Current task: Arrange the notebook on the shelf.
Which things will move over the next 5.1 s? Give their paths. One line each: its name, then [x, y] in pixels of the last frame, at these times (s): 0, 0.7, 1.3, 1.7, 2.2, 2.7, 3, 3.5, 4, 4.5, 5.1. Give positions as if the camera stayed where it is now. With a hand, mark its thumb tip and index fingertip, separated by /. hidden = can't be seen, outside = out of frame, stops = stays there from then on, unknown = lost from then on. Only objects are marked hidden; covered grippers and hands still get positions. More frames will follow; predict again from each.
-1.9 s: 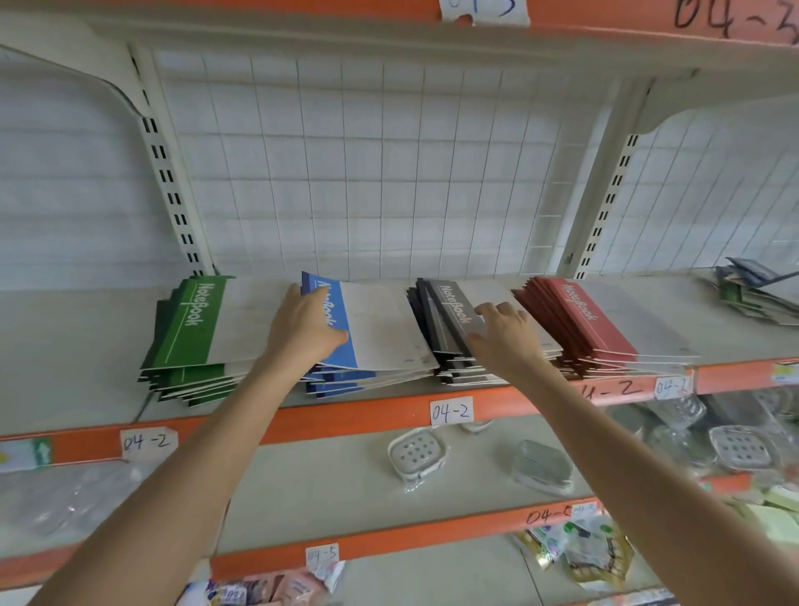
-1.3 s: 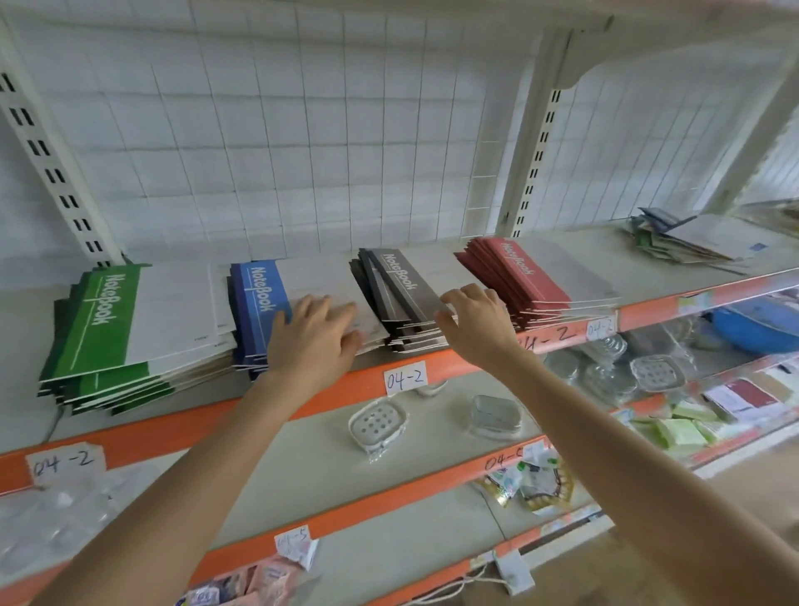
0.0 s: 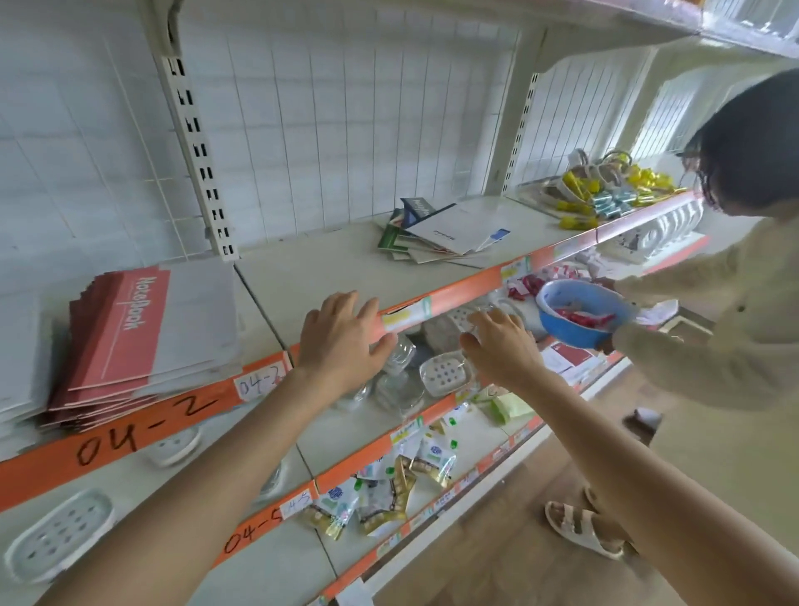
gray and white notebook: [457, 229] [457, 229] [456, 228] [438, 207] [406, 219] [365, 226] [379, 232] [357, 237] [350, 258] [345, 259] [359, 264]
gray and white notebook: [427, 209] [427, 209] [427, 209] [427, 209] [433, 215] [439, 221] [439, 218] [362, 237] [352, 265] [347, 266] [356, 273]
blue and white notebook: hidden hidden [470, 177] [470, 177] [470, 177] [470, 177] [470, 177] [470, 177] [453, 197] [452, 198] [406, 206]
left hand: [393, 332]/[372, 299] [416, 234]/[396, 219] [426, 239]/[408, 228] [418, 247]/[390, 226] [401, 229]/[408, 216] [359, 228]/[364, 217] [368, 231]/[372, 221] [371, 215]/[381, 218] [345, 244]/[345, 246] [337, 242]/[339, 244] [359, 238]/[356, 247]
right hand: [465, 332]/[470, 322] [459, 250]/[462, 238] [462, 255]/[455, 238] [460, 200]/[471, 215] [438, 170]/[445, 176] [425, 230]/[439, 228] [438, 220]/[433, 220] [399, 235]/[389, 234] [408, 229]/[412, 229] [417, 224]/[417, 220] [392, 257]/[385, 260]

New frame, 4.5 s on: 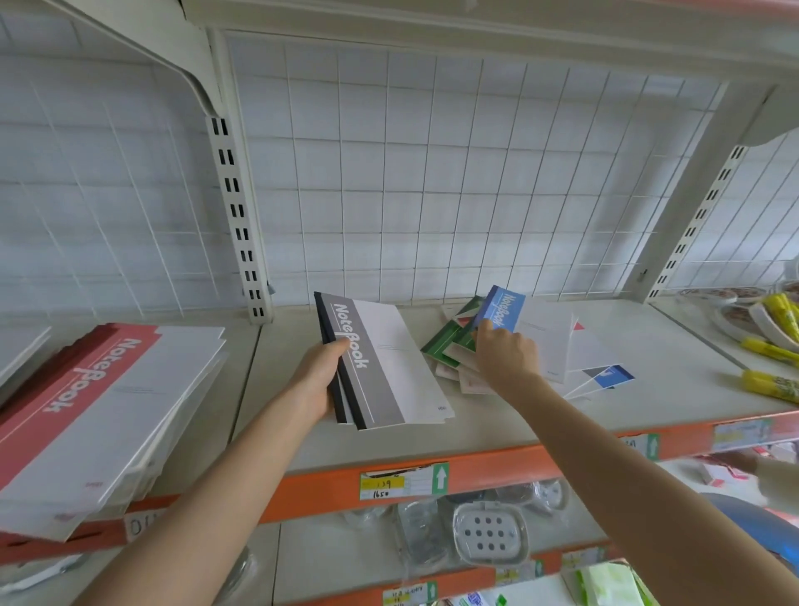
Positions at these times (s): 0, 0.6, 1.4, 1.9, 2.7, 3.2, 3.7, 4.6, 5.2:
gray and white notebook: [365, 362] [385, 372] [390, 378] hidden hidden hidden hidden hidden hidden
gray and white notebook: [385, 360] [395, 369] [400, 375] hidden hidden hidden hidden hidden hidden
blue and white notebook: [524, 327] [405, 351] [404, 361] [391, 377] [388, 395] [414, 450] outside hidden hidden
green and white notebook: [469, 332] [469, 332] [520, 329] [401, 358] [397, 371] [375, 395] [282, 427] outside outside
red and white notebook: hidden [572, 342] [572, 342] [572, 342] [538, 343] [427, 397] [335, 414] [133, 393] [156, 378]
left hand: [352, 343]/[360, 344] [385, 343]/[385, 349] [369, 344]/[373, 351] [387, 359]/[385, 364] [367, 361]/[368, 367] [378, 381]/[374, 385] [259, 412]/[263, 403] outside outside
right hand: [482, 335]/[486, 328] [402, 394]/[402, 389] [486, 335]/[485, 331] [412, 400]/[407, 401] [512, 356]/[505, 347] [476, 417]/[456, 413] [376, 405]/[378, 403] [174, 405]/[201, 381] outside

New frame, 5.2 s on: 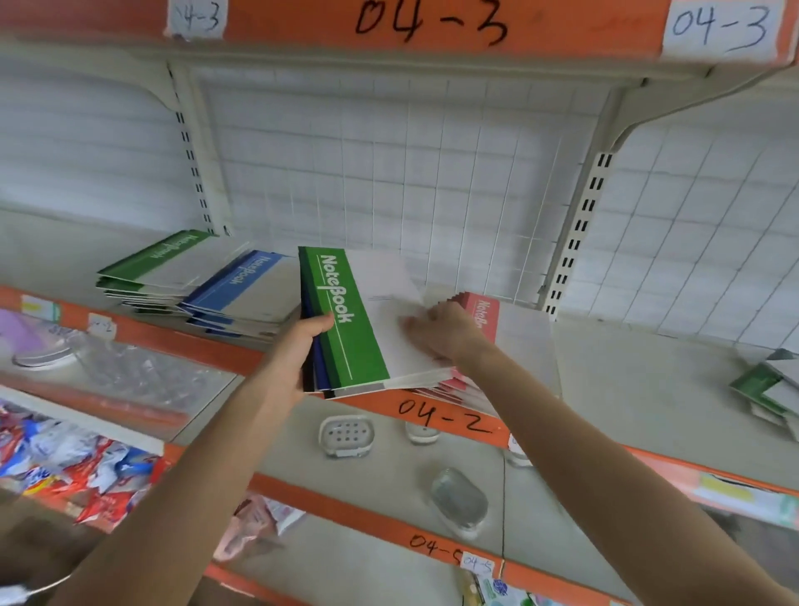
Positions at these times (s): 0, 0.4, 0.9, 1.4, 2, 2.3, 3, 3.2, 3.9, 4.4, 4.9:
gray and white notebook: hidden hidden hidden hidden hidden hidden [148, 252] [151, 253] [249, 271] [272, 274] [357, 301]
gray and white notebook: hidden hidden hidden hidden hidden hidden [157, 247] [159, 249] [276, 279] [376, 308] hidden
blue and white notebook: [352, 329] [260, 322] [103, 276] [19, 247] [14, 227] [55, 226] [185, 250] [172, 247] stops
green and white notebook: [372, 316] [297, 311] [206, 266] [208, 259] hidden hidden hidden hidden [167, 257] stops
left hand: [340, 316]/[346, 318] [242, 315]/[243, 312] [111, 284]/[108, 275] [22, 258]/[27, 250] [81, 255]/[77, 232] [131, 258]/[134, 240] [130, 238]/[136, 229] [128, 239]/[134, 230] [234, 259]/[239, 253] [241, 277]/[249, 255] [331, 298]/[320, 264]
right hand: [406, 318]/[415, 330] [330, 315]/[337, 314] [227, 276]/[231, 276] [215, 262]/[234, 259] [154, 257]/[154, 270] [191, 261]/[208, 254] [310, 280]/[322, 274] [301, 290]/[308, 289] [313, 302]/[306, 304] [401, 317]/[413, 318] [416, 314]/[430, 299]

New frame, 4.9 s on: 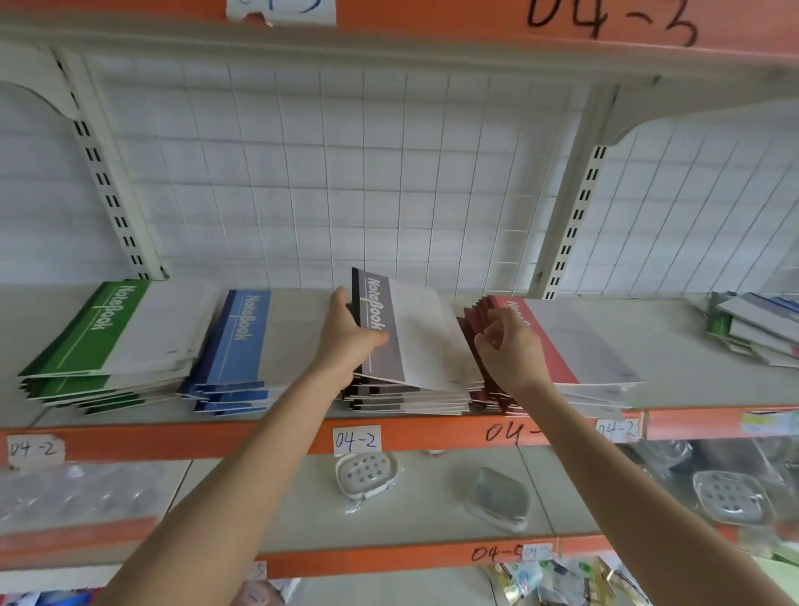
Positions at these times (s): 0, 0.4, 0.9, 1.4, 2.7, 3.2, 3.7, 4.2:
gray and white notebook: [764, 315] [764, 315] [764, 315] [764, 315] outside [755, 301] [751, 318] [737, 332]
left hand: [387, 335]/[363, 297] [451, 373]/[437, 343] [473, 369]/[456, 359] [712, 392]/[656, 370] [730, 312]/[702, 316] [706, 297]/[726, 314] [732, 327]/[724, 319] [704, 340]/[713, 336]
right hand: [482, 332]/[486, 313] [490, 341]/[489, 325] [559, 377]/[562, 351] [770, 429]/[771, 407] [788, 325]/[785, 325] outside/[798, 304] [782, 329]/[786, 328] [789, 330]/[789, 323]

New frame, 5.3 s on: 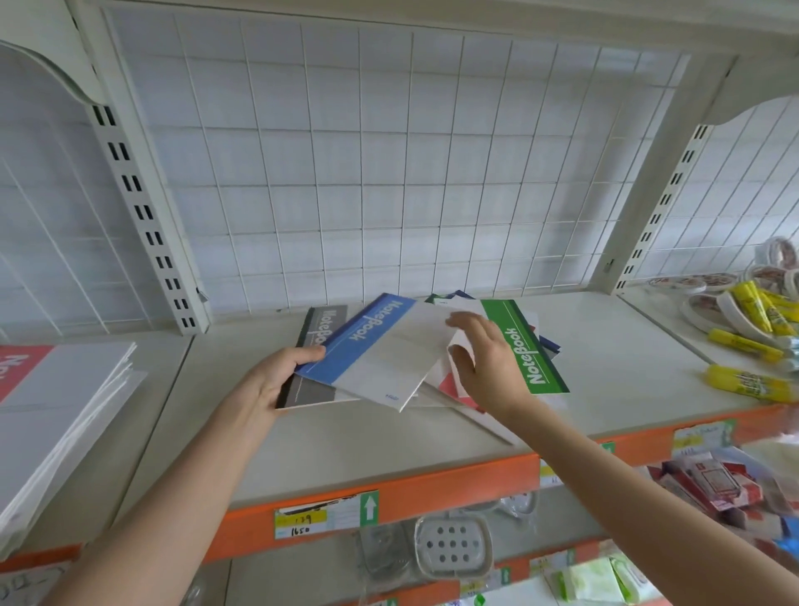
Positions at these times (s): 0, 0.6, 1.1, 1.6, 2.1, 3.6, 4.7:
gray and white notebook: [331, 359] [361, 369] [350, 373] [349, 394] [347, 421] [346, 396] [317, 398]
blue and white notebook: [378, 349] [367, 350] [353, 357] [358, 374] [343, 396] [332, 383] [295, 389]
green and white notebook: [506, 346] [502, 347] [505, 345] [380, 335] [357, 370] [339, 361] [318, 363]
red and white notebook: [464, 385] [464, 385] [464, 385] [464, 385] [464, 385] [468, 339] [501, 399]
left hand: [327, 357]/[330, 371] [346, 357]/[348, 354] [336, 366]/[335, 364] [342, 339]/[345, 358] [335, 389]/[348, 384] [321, 371]/[327, 367] [307, 372]/[312, 365]
right hand: [458, 338]/[445, 322] [435, 337]/[455, 325] [467, 349]/[463, 345] [467, 361]/[430, 348] [437, 336]/[415, 341] [446, 377]/[470, 389] [452, 384]/[457, 385]

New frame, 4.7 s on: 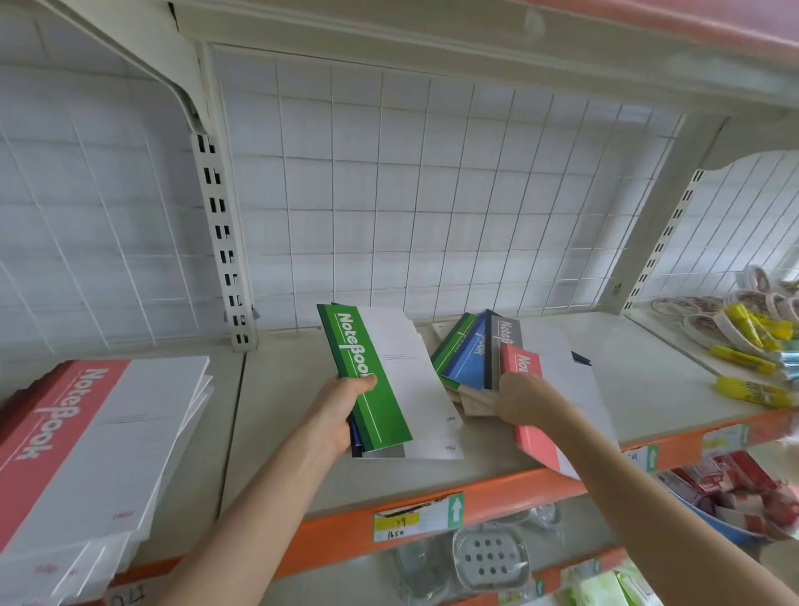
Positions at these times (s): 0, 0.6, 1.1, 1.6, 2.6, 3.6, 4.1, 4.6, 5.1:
blue and white notebook: [381, 397] [369, 400] [360, 393] [366, 394] hidden hidden hidden hidden hidden
green and white notebook: [390, 375] [362, 372] [359, 367] [367, 369] [340, 363] [340, 362] [331, 369] [314, 369] [332, 373]
red and white notebook: [556, 406] [392, 377] [390, 376] [398, 377] [380, 379] [382, 381] [382, 389] [361, 389] [378, 398]
gray and white notebook: [531, 340] [531, 340] [530, 353] [534, 357] [388, 358] [372, 362] [363, 376] [347, 376] hidden
blue and white notebook: [474, 354] [474, 354] [474, 354] [474, 354] [510, 348] [401, 344] [381, 372] [362, 372] [373, 377]
green and white notebook: [454, 345] [454, 345] [454, 345] [454, 345] [454, 345] [454, 345] [487, 354] [485, 353] [391, 373]
left hand: [379, 384]/[381, 377] [371, 360]/[379, 365] [364, 363]/[367, 364] [376, 369]/[377, 365] [351, 366]/[347, 352] [361, 355]/[357, 348] [357, 370]/[353, 365] [332, 368]/[326, 366] [357, 359]/[365, 373]
right hand: [508, 394]/[508, 396] [368, 369]/[366, 371] [491, 378]/[502, 374] [503, 372]/[496, 359] [450, 360]/[486, 359] [408, 373]/[392, 351] [426, 365]/[428, 350] [458, 376]/[456, 364] [410, 419]/[394, 403]

